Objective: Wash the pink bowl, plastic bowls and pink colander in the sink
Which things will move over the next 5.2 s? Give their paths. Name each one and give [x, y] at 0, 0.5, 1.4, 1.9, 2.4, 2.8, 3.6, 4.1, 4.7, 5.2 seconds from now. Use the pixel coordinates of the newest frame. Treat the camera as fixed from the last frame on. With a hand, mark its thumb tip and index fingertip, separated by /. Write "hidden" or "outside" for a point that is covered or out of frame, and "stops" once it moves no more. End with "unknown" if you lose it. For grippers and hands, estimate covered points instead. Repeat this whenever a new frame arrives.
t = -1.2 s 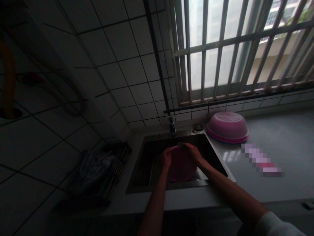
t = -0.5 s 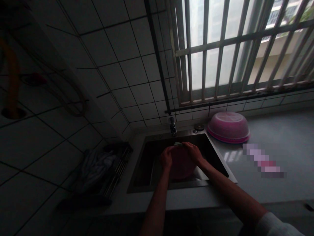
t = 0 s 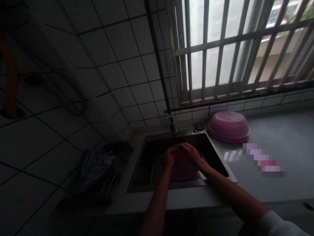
pink plastic bowl: [183, 164] [180, 160] [184, 164] [182, 160] [182, 158] [182, 163] [181, 160] [180, 154] [179, 155] [181, 160]
green scouring cloth: [178, 146] [187, 143] [182, 144] [188, 145] [190, 142] [180, 144] [188, 145] [192, 143] [189, 143] [183, 145]
left hand: [173, 150]/[177, 148] [166, 151]/[167, 146] [172, 152]/[176, 148] [168, 151]/[170, 147] [167, 152]/[169, 147] [171, 152]/[174, 147] [168, 152]/[171, 147] [166, 149]/[166, 146] [165, 151]/[165, 146] [171, 146]/[172, 148]
right hand: [184, 150]/[178, 146] [188, 143]/[186, 141] [185, 149]/[180, 146] [189, 146]/[185, 143] [190, 143]/[187, 141] [185, 148]/[180, 145] [188, 146]/[184, 142] [192, 143]/[190, 139] [189, 144]/[186, 141] [185, 149]/[181, 146]

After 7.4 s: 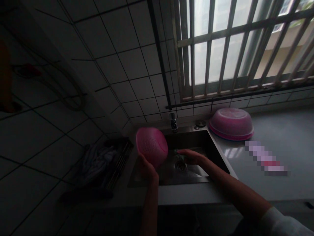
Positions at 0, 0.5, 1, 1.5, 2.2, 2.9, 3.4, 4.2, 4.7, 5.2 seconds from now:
pink plastic bowl: [152, 147] [139, 129] [142, 130] stops
clear plastic bowl: [232, 121] [232, 121] [232, 121] [232, 121] [252, 105] [187, 155] [179, 151] stops
green scouring cloth: [179, 156] [186, 145] [187, 148] [198, 135] [250, 114] [209, 154] [193, 143] stops
left hand: [139, 155]/[144, 152] [150, 138]/[149, 135] [151, 138]/[149, 132] [169, 148]/[170, 148] [168, 148]/[169, 150] [173, 150]/[169, 141] [166, 147]/[165, 142] [173, 117]/[175, 115] [171, 140]/[167, 134] [165, 146]/[166, 141]
right hand: [179, 149]/[181, 151] [184, 144]/[185, 144] [184, 149]/[186, 150] [196, 139]/[198, 136] [243, 114]/[250, 112] [206, 157]/[207, 155] [191, 146]/[190, 143] stops

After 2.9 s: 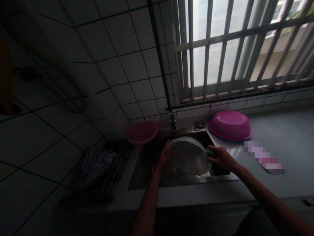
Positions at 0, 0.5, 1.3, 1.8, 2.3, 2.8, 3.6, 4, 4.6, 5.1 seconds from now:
clear plastic bowl: [188, 156] [180, 152] [180, 151] [180, 152] [178, 152] [178, 156] [178, 157] [178, 153] [180, 157] [176, 156]
green scouring cloth: [210, 154] [193, 144] [193, 143] [193, 143] [194, 145] [190, 144] [188, 144] [194, 143] [188, 144] [186, 142]
left hand: [174, 151]/[170, 142] [167, 148]/[166, 144] [173, 118]/[176, 116] [172, 141]/[168, 135] [166, 147]/[166, 142] [168, 150]/[169, 143] [168, 149]/[169, 143] [166, 147]/[166, 143] [170, 149]/[170, 142] [163, 149]/[164, 144]
right hand: [208, 157]/[208, 155] [191, 146]/[191, 144] [193, 146]/[192, 144] [192, 146]/[190, 144] [192, 148]/[192, 145] [189, 147]/[189, 146] [188, 148]/[188, 146] [192, 147]/[192, 145] [189, 147]/[187, 145] unknown

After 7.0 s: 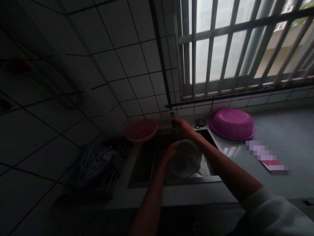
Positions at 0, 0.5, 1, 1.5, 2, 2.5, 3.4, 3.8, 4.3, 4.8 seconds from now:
clear plastic bowl: [185, 159] [179, 155] [173, 151] [175, 151] [184, 154] [185, 153] [188, 150] [190, 148] [191, 150] [191, 150]
green scouring cloth: [175, 125] hidden hidden hidden [187, 150] [186, 148] [184, 144] [177, 149] [176, 144] [174, 152]

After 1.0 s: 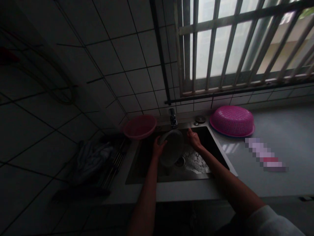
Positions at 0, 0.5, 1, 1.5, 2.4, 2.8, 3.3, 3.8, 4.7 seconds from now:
clear plastic bowl: [171, 147] [172, 148] [182, 151] [183, 150] [186, 147] [188, 145] [189, 147] stops
green scouring cloth: hidden hidden [185, 147] [184, 145] [182, 141] [175, 146] [175, 141] [172, 149] [174, 151]
left hand: [166, 141]/[161, 136] [167, 140]/[161, 137] [174, 141]/[171, 140] [173, 140]/[174, 140] unknown
right hand: [188, 127]/[190, 137] [184, 135]/[185, 141] [180, 143]/[183, 150] unknown

